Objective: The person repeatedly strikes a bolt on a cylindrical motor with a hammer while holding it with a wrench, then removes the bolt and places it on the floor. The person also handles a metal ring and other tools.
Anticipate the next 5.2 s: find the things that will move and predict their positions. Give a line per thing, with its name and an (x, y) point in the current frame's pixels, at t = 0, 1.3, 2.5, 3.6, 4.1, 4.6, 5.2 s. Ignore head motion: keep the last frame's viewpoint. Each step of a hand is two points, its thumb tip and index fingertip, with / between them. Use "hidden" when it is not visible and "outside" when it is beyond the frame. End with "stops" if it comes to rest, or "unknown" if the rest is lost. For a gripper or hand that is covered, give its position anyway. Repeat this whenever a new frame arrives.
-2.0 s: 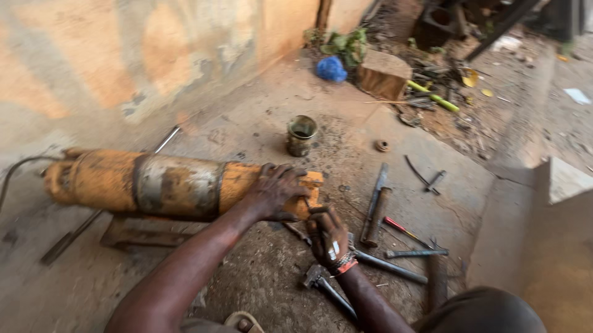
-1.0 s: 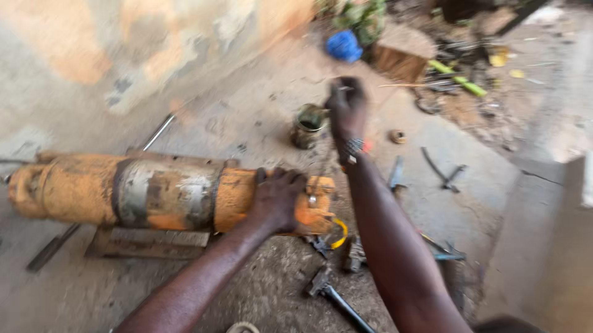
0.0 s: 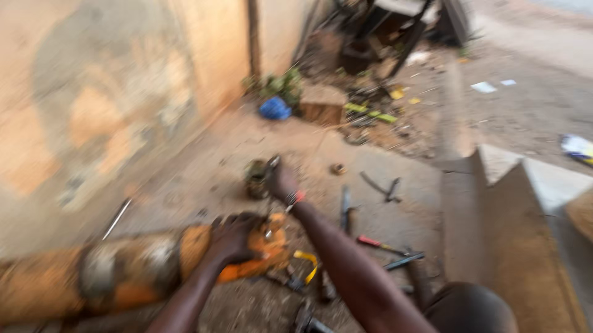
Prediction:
orange cylindrical pump motor: (125, 268) (134, 269) (121, 285) hidden outside outside (145, 262)
steel combination wrench: (271, 196) (273, 233) (267, 199) (239, 221) (235, 222) (291, 250) (294, 249)
left hand: (264, 259)/(262, 219) (259, 271)/(263, 230) (265, 284)/(256, 236) unknown
right hand: (268, 163)/(273, 165) (278, 221)/(275, 222) (260, 144)/(267, 141) (235, 191)/(235, 188) (212, 184)/(222, 183) (283, 246)/(280, 248) (290, 242)/(287, 247)

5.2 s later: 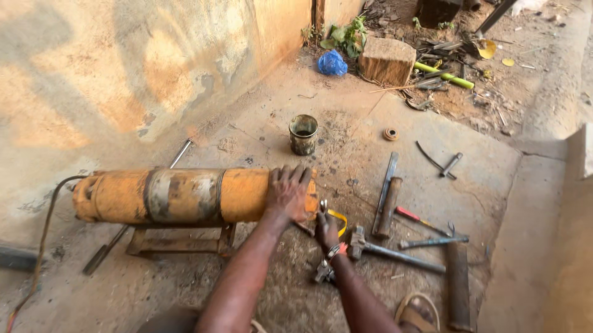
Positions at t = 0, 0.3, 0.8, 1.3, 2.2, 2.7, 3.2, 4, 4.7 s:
steel combination wrench: (323, 215) (325, 223) (345, 191) (303, 213) (316, 152) (308, 210) (301, 206) (311, 162) (314, 206)
left hand: (309, 222)/(307, 167) (310, 213)/(303, 178) (295, 212)/(295, 171) (278, 228)/(295, 174) (277, 227)/(287, 172) (272, 228)/(283, 173) stops
right hand: (321, 208)/(318, 212) (322, 216)/(314, 227) (355, 189)/(347, 194) (305, 214)/(302, 213) (310, 122)/(318, 136) (324, 214)/(320, 216) (317, 216)/(316, 211) (312, 135)/(312, 151) (324, 205)/(318, 213)

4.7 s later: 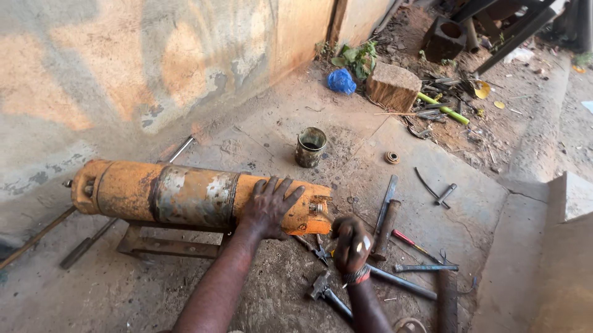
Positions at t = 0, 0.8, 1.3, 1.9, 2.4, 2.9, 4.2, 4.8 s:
orange cylindrical pump motor: (200, 198) (202, 191) (206, 187) (210, 198) (206, 201) (207, 199) (213, 193) (214, 188)
steel combination wrench: (337, 225) (332, 232) (341, 219) (336, 167) (344, 218) (341, 215) (339, 177) (336, 225)
left hand: (284, 243)/(301, 187) (286, 241)/(304, 183) (292, 234)/(308, 180) (296, 243)/(304, 181) (295, 243)/(301, 181) (290, 232)/(309, 184) (295, 236)/(303, 181) (281, 216)/(303, 177)
right hand: (349, 225)/(341, 232) (342, 244)/(336, 243) (370, 203)/(383, 191) (338, 138)/(338, 149) (352, 214)/(345, 216) (361, 226)/(353, 220) (348, 150)/(346, 161) (335, 217)/(328, 221)

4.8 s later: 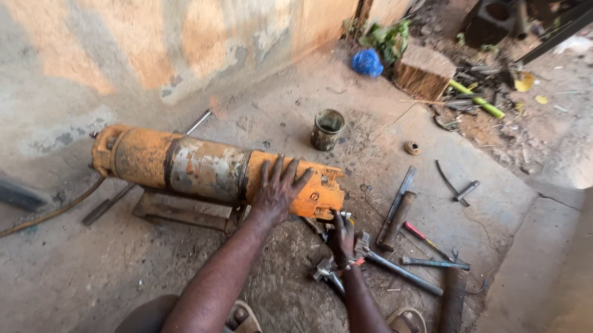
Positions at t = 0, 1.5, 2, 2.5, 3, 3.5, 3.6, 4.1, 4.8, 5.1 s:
orange cylindrical pump motor: (217, 172) (212, 186) (215, 175) (213, 174) (208, 178) (210, 185) (210, 185) (219, 182) (217, 188) (214, 192)
steel combination wrench: (341, 222) (347, 244) (349, 204) (338, 165) (350, 212) (335, 228) (332, 230) (349, 224) (348, 172) (346, 174)
left hand: (283, 207)/(308, 170) (294, 183)/(289, 177) (297, 214)/(323, 181) (298, 202)/(320, 185) (293, 236)/(314, 187) (295, 240)/(312, 190) (295, 235)/(313, 190) (299, 219)/(321, 194) (300, 240)/(319, 196) (302, 240)/(316, 199)
right hand: (340, 213)/(334, 216) (359, 254)/(349, 249) (367, 204)/(354, 204) (334, 123)/(332, 141) (368, 207)/(355, 215) (341, 234)/(333, 235) (344, 236)/(336, 236) (384, 194)/(383, 192) (354, 142)/(357, 151) (351, 142)/(355, 146)

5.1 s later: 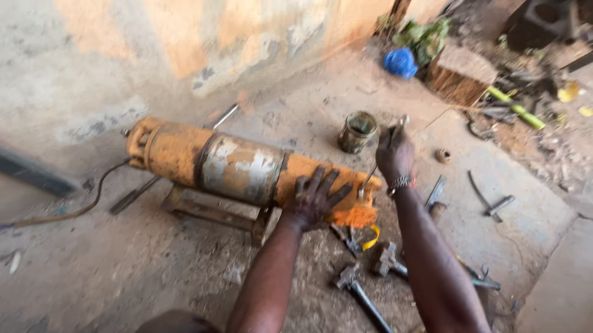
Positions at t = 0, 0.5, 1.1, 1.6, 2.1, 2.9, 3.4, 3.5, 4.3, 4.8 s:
orange cylindrical pump motor: (248, 171) (246, 170) (250, 165) (249, 164) (251, 158) (255, 156) (259, 158) (256, 157) (252, 155) (252, 154)
steel combination wrench: (380, 162) (392, 210) (373, 228) (371, 231) (376, 225) (383, 162) (393, 211) (388, 214) (386, 206) (433, 157)
left hand: (331, 225)/(349, 184) (325, 227)/(348, 180) (325, 221)/(349, 183) (330, 212)/(353, 178) (326, 193)/(353, 178) (336, 211)/(353, 167) (325, 205)/(353, 171) (322, 200)/(353, 172) (329, 215)/(349, 167) (329, 185)/(355, 166)
right hand: (389, 129)/(392, 133) (416, 199)/(404, 196) (374, 241)/(369, 238) (372, 252)/(366, 248) (406, 275)/(421, 253) (390, 125)/(389, 133) (397, 206)/(386, 207) (390, 219)/(381, 218) (413, 217)/(401, 211) (432, 109)/(442, 103)

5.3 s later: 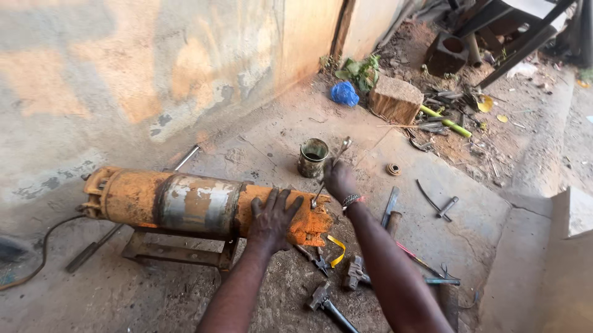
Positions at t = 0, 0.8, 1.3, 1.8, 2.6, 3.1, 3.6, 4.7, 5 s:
orange cylindrical pump motor: (204, 205) (196, 209) (196, 210) (202, 206) (212, 208) (213, 211) (209, 217) (202, 209) (202, 208)
steel combination wrench: (330, 174) (333, 226) (333, 212) (336, 201) (326, 172) (339, 208) (325, 230) (331, 224) (326, 213)
left hand: (291, 253)/(298, 195) (266, 227)/(290, 194) (281, 252)/(289, 197) (274, 230)/(298, 199) (294, 248)/(300, 195) (299, 256)/(298, 194) (311, 252)/(300, 194) (292, 210)/(285, 192) (296, 243)/(291, 193)
right hand: (326, 161)/(327, 171) (333, 215)/(327, 220) (328, 202)/(324, 208) (354, 186)/(356, 182) (329, 137)/(328, 138) (332, 207)/(325, 210) (322, 220)/(306, 211) (333, 217)/(325, 218) (328, 203)/(321, 210)

